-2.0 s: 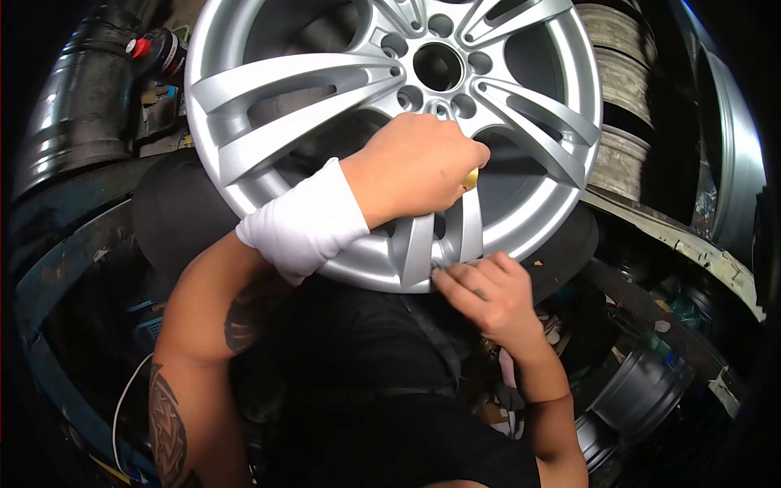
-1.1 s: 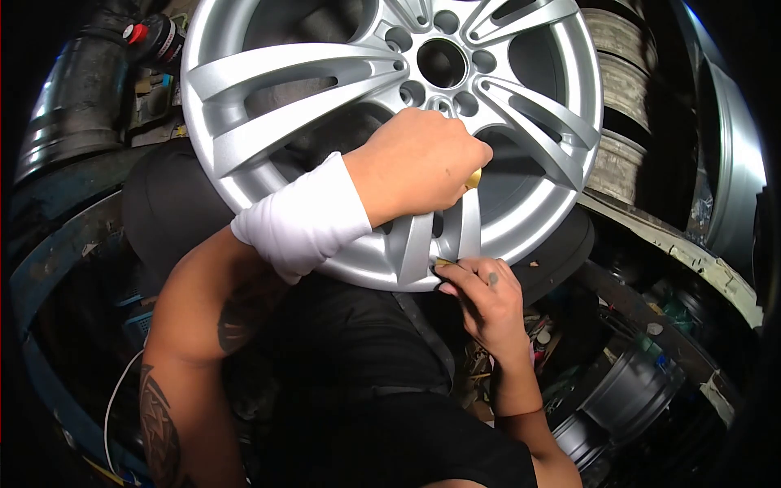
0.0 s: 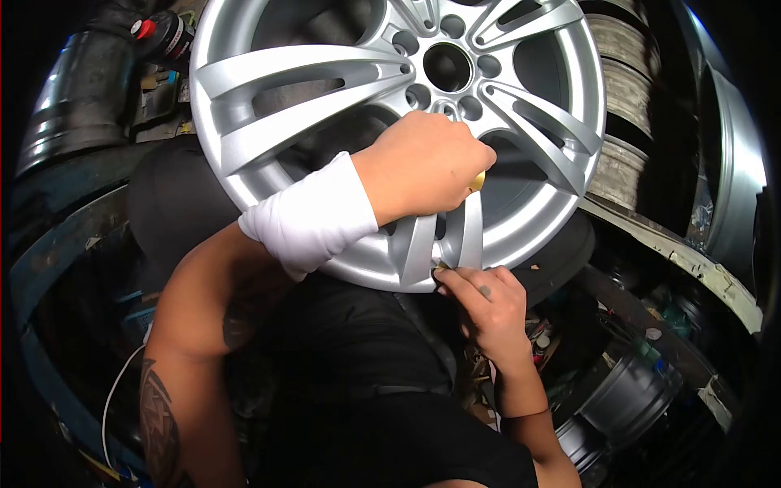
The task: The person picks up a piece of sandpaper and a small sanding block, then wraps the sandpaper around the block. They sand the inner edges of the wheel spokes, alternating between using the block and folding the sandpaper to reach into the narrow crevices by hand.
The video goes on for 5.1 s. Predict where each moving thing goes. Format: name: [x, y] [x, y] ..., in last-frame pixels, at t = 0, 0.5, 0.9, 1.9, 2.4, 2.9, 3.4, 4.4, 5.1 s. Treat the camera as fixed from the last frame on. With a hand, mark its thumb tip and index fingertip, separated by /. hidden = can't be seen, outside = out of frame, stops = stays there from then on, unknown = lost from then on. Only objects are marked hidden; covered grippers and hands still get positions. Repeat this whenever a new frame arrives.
right hand: [454, 305]/[439, 272] [455, 299]/[440, 273] [453, 300]/[439, 270] [460, 289]/[446, 266] [444, 292]/[443, 271] [447, 288]/[441, 272] [446, 288]/[440, 272] [462, 293]/[443, 270] [461, 294]/[444, 269]

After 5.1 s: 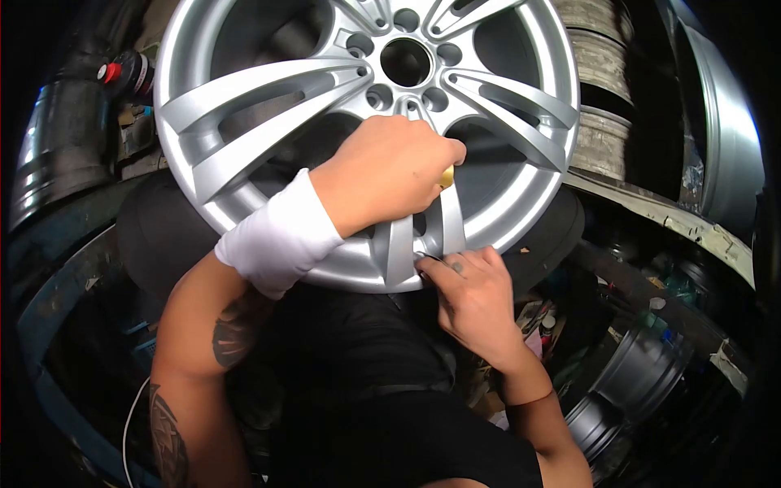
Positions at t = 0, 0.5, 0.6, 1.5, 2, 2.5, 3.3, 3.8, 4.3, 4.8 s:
folded grey and yellow sandpaper: [426, 256] [424, 257] [427, 259] [479, 45] [455, 74] [465, 98] [457, 92] [449, 96] [449, 106] [453, 115]
small yellow and grey sanding block: [447, 177] [412, 236] [409, 243] [419, 259] [392, 86] [390, 72] [375, 56] [367, 71] [380, 85] [384, 80]
left hand: [440, 180]/[445, 160] [395, 242]/[410, 235] [395, 248]/[412, 240] [431, 270]/[428, 265] [448, 94]/[427, 88] [444, 92]/[421, 88] [443, 74]/[425, 61] [437, 68]/[417, 75] [439, 78]/[435, 75] [449, 98]/[444, 88]
right hand: [448, 288]/[427, 265] [443, 288]/[423, 265] [447, 289]/[426, 267] [493, 72]/[491, 52] [483, 79]/[475, 58] [493, 98]/[475, 87] [510, 84]/[479, 73] [476, 86]/[472, 71] [472, 88]/[462, 79] [467, 98]/[453, 91]

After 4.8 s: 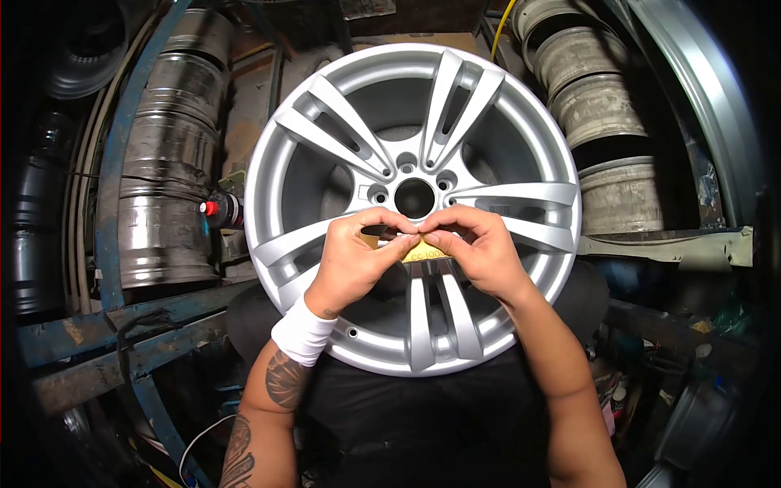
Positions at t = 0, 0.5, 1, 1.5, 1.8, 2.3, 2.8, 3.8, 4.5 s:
folded grey and yellow sandpaper: [422, 249] [421, 246] [418, 240] [417, 236] [410, 228] [415, 231] [420, 235] [450, 280] [443, 357]
small yellow and grey sanding block: [370, 238] [366, 231] [362, 233] [359, 228] [359, 228] [365, 227] [365, 232] [390, 259] [417, 281]
left hand: [415, 238]/[413, 230] [414, 227]/[412, 225] [411, 228]/[406, 222] [407, 227]/[398, 211] [407, 227]/[395, 202] [409, 231]/[392, 194] [412, 237]/[395, 191] [438, 280]/[432, 238] [437, 293]/[447, 269]
right hand: [429, 234]/[421, 230] [424, 229]/[423, 225] [424, 232]/[429, 230] [423, 246]/[428, 235] [425, 238]/[427, 228] [422, 243]/[426, 233] [426, 239]/[430, 233] [455, 283]/[444, 272] [455, 370]/[449, 359]

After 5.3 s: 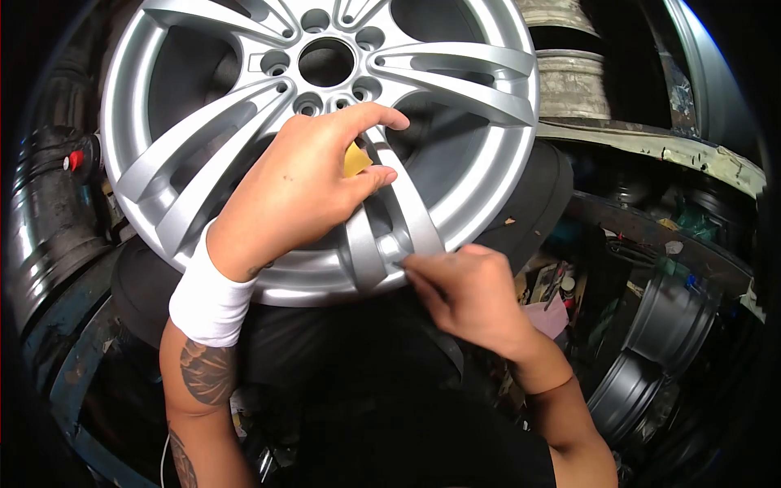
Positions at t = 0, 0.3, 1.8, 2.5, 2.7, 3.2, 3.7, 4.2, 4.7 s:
small yellow and grey sanding block: [356, 160] [357, 164] [356, 175] [352, 218] [350, 246] [352, 250] [357, 257] [358, 259] [362, 268]
left hand: [390, 170]/[405, 125] [390, 173]/[403, 130] [392, 186]/[406, 149] [355, 227]/[381, 209] [351, 257]/[377, 239] [355, 266]/[379, 242] [357, 272]/[381, 249] [353, 273]/[386, 247] [356, 280]/[385, 247]
right hand: [415, 283]/[412, 274] [411, 283]/[422, 284] [410, 287]/[405, 275] [412, 286]/[423, 288] [409, 287]/[423, 287] [408, 286]/[422, 291] [415, 283]/[423, 283] [412, 279]/[411, 272] [411, 284]/[409, 274]

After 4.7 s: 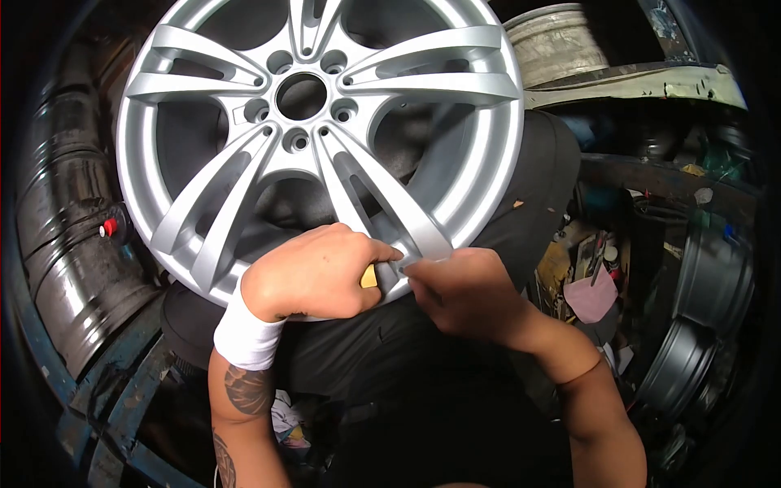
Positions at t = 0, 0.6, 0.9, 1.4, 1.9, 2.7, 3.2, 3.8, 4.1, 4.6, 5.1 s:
folded grey and yellow sandpaper: [404, 270] [407, 263] [405, 269] [407, 281] [419, 251] [430, 246] [406, 272] stops
small yellow and grey sanding block: [369, 277] [371, 282] [372, 283] [374, 284] [350, 263] [366, 250] [345, 228] [345, 222] [348, 221] [350, 223] [353, 228]
right hand: [420, 285]/[415, 276] [419, 285]/[417, 278] [419, 284]/[420, 279] [422, 284]/[430, 285] [439, 254]/[430, 244] [439, 248]/[430, 234] [423, 274]/[408, 271] [419, 280]/[412, 276] stops

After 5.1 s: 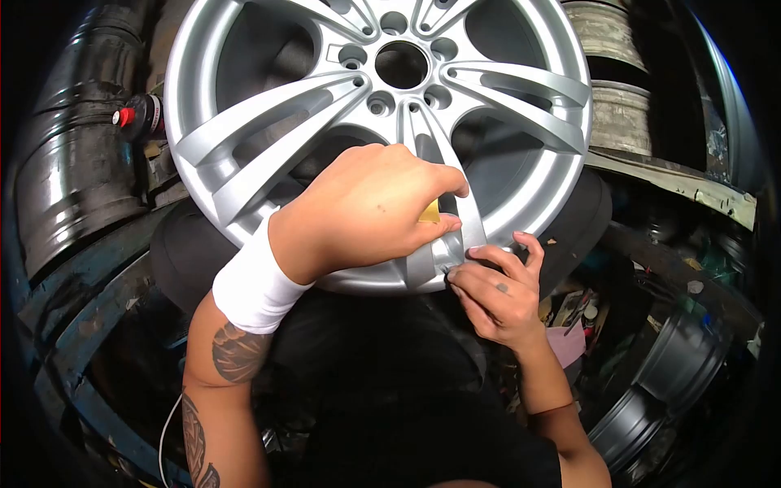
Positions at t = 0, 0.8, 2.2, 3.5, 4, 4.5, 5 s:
small yellow and grey sanding block: [430, 212] [431, 213] [427, 221] [425, 224] [424, 235] [422, 253] [424, 256]
left hand: [445, 224]/[444, 197] [443, 221]/[440, 196] [424, 219]/[430, 197] [419, 223]/[429, 190] [408, 234]/[425, 210] [400, 250]/[424, 232] [400, 252]/[422, 237]

